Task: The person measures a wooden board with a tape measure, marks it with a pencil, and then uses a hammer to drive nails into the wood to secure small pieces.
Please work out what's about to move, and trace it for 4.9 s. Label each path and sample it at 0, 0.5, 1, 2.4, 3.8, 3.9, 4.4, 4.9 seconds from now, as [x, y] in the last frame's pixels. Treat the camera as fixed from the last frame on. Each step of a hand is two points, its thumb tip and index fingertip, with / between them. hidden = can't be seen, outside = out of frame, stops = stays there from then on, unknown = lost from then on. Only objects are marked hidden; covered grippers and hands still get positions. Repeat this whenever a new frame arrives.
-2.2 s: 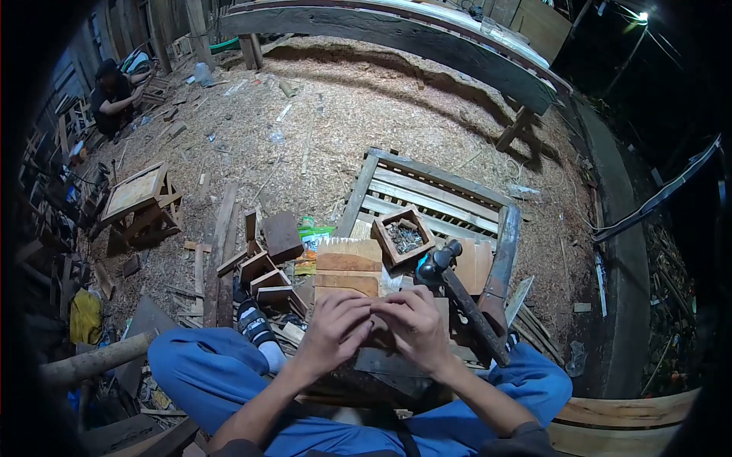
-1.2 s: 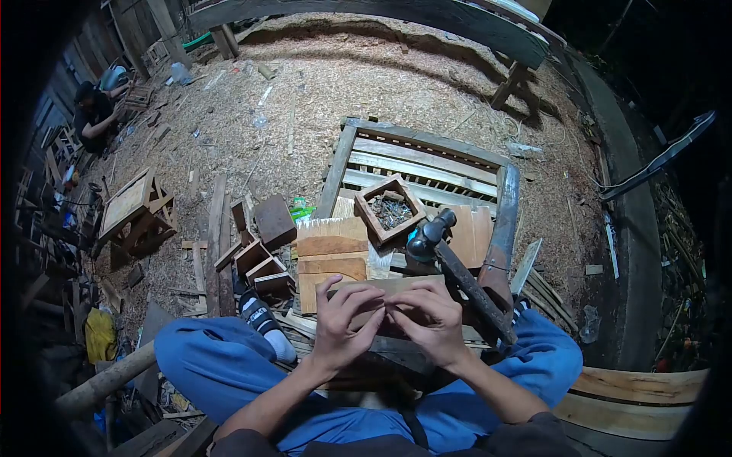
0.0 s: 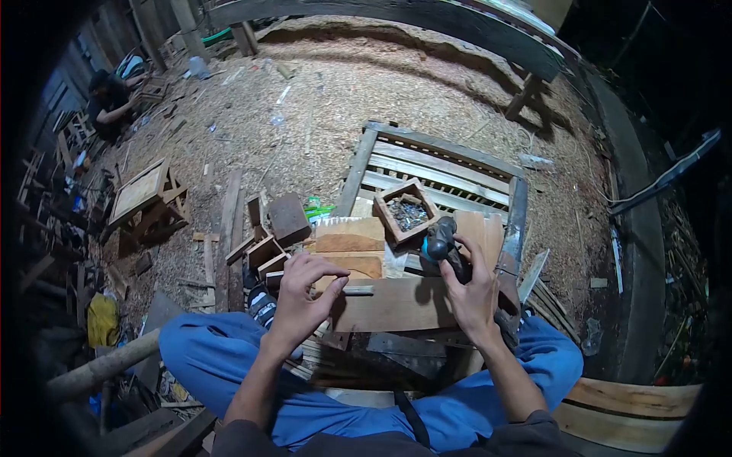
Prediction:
ball-peen hammer: [446, 251] [426, 240] [386, 280] [383, 286] [376, 294] [375, 293] [367, 294] [369, 289]
flat brown wooden board: [395, 305] [394, 307] [375, 310] stops
left hand: [344, 282]/[343, 275] [344, 289]/[344, 281] [338, 294]/[338, 284] [341, 292]/[340, 283] [343, 296]/[340, 289] stops
right hand: [443, 265]/[458, 237] [426, 254]/[433, 224] [391, 301]/[398, 270] [388, 304]/[394, 278] [382, 311]/[382, 272] [382, 311]/[380, 272] [374, 311]/[369, 271] [373, 308]/[368, 266]

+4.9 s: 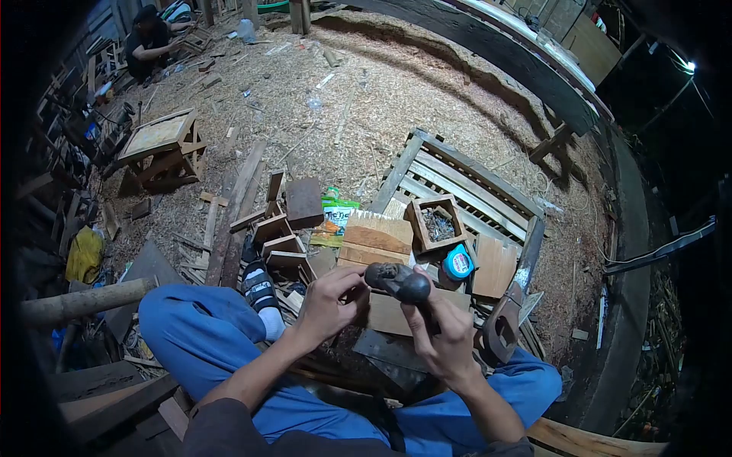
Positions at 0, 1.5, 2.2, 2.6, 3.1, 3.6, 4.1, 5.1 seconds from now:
ball-peen hammer: [406, 287] [394, 293] [408, 291] [409, 290] [402, 292] [431, 285] [424, 303] [425, 312]
flat brown wooden board: [397, 314] [392, 315] [397, 314] [399, 314] [399, 315] [399, 309] [408, 325] [412, 328]
small pale wood strip: hidden hidden hidden hidden hidden [374, 287] [378, 304] [392, 318]
left hand: [364, 294]/[366, 280] [365, 296]/[365, 281] [366, 296]/[364, 284] [367, 295]/[362, 286] [368, 296]/[365, 284] [359, 338]/[373, 272] [374, 352]/[381, 293] [373, 357]/[372, 296]
right hand: [403, 307]/[412, 264] [396, 311]/[405, 269] [405, 311]/[415, 268] [403, 310]/[416, 271] [401, 312]/[414, 272] [421, 306]/[441, 276] [417, 319]/[437, 285] [415, 329]/[436, 293]

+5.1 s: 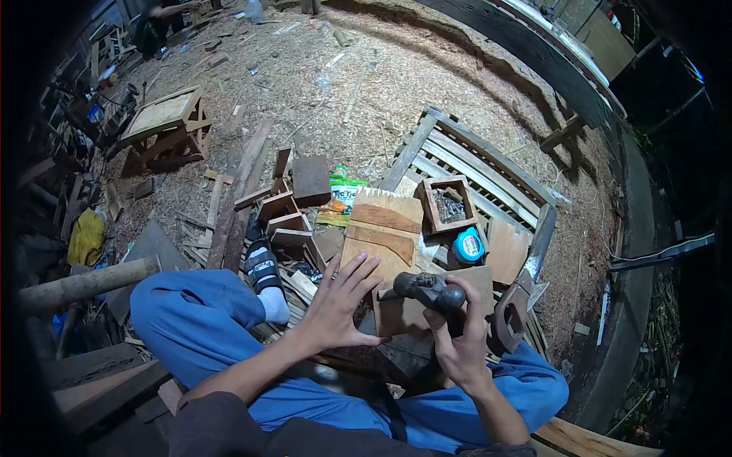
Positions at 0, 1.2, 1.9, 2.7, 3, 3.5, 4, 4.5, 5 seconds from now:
ball-peen hammer: [437, 295] [494, 297] [473, 302] [441, 307] [442, 307] [441, 305] [439, 305] [442, 314] [430, 317]
flat brown wooden board: [421, 312] [436, 326] [436, 326] [427, 326] [427, 326] [422, 326] stops
left hand: [379, 341]/[381, 277] [379, 347]/[397, 285] [391, 338]/[408, 281] [400, 307]/[397, 300] [396, 306]/[397, 293] [384, 344]/[398, 283] stops
right hand: [426, 312]/[449, 276] [481, 311]/[511, 282] [460, 317]/[486, 286] [431, 322]/[453, 286] [432, 322]/[454, 287] [431, 322]/[449, 286] [431, 322]/[449, 283] [434, 332]/[455, 287] [421, 337]/[449, 292]

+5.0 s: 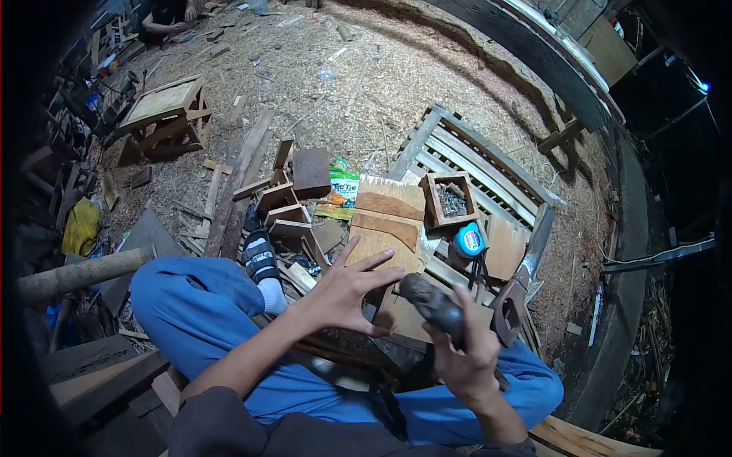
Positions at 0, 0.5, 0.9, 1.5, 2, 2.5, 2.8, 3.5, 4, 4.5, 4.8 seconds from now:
ball-peen hammer: [437, 306] [438, 303] [456, 312] [443, 304] [441, 302] [439, 300] [438, 300] [469, 318] [444, 300] [452, 309] [444, 307]
left hand: [383, 332]/[405, 271] [384, 333]/[405, 270] [385, 334]/[404, 270] [402, 302]/[407, 280] [401, 294]/[405, 285] [401, 296]/[404, 286] [396, 297]/[399, 286] [383, 334]/[404, 266] [387, 335]/[408, 268] [389, 330]/[406, 275] [389, 331]/[406, 277]
right hand: [427, 327]/[456, 281] [430, 325]/[454, 281] [437, 327]/[482, 289] [431, 322]/[456, 283] [430, 321]/[454, 279] [429, 319]/[455, 276] [430, 320]/[455, 277] [447, 327]/[490, 297] [435, 317]/[464, 281] [440, 329]/[472, 292] [434, 327]/[465, 291]

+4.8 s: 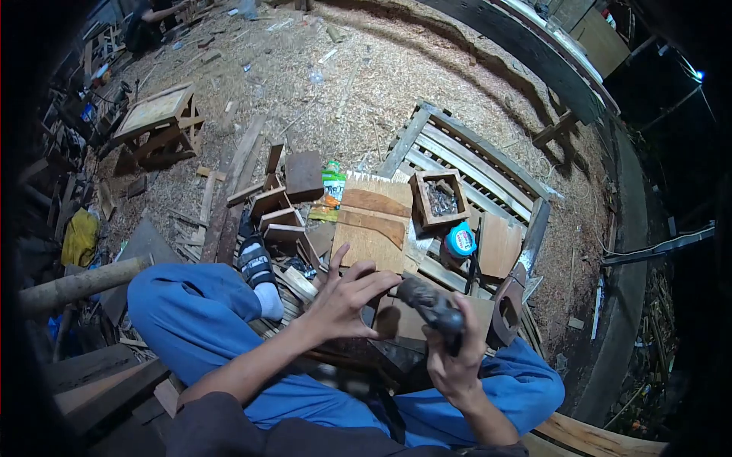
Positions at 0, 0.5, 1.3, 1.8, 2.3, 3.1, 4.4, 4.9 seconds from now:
ball-peen hammer: [436, 308] [434, 316] [435, 307] [446, 328] [429, 303] [422, 309] [437, 308] [411, 313]
flat brown wooden board: [419, 318] [424, 318] [432, 315] [431, 313] stops
right hand: [426, 328]/[456, 292] [426, 333]/[461, 306] [426, 326]/[459, 294] [425, 337]/[453, 311] [417, 322]/[440, 290] [415, 329]/[433, 296] [422, 328]/[444, 293] [407, 333]/[419, 292]

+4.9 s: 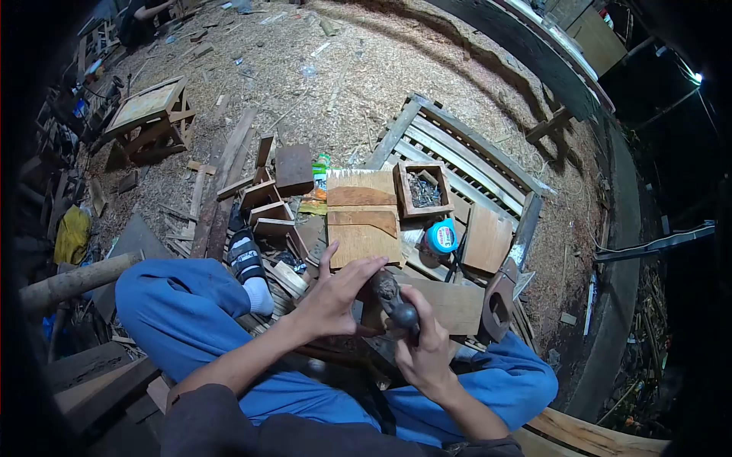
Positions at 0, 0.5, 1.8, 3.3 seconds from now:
ball-peen hammer: [399, 307] [408, 306] [411, 301] [427, 297]
right hand: [396, 327]/[407, 286] [401, 323]/[418, 286] [401, 322]/[416, 280] [415, 311]/[435, 274]

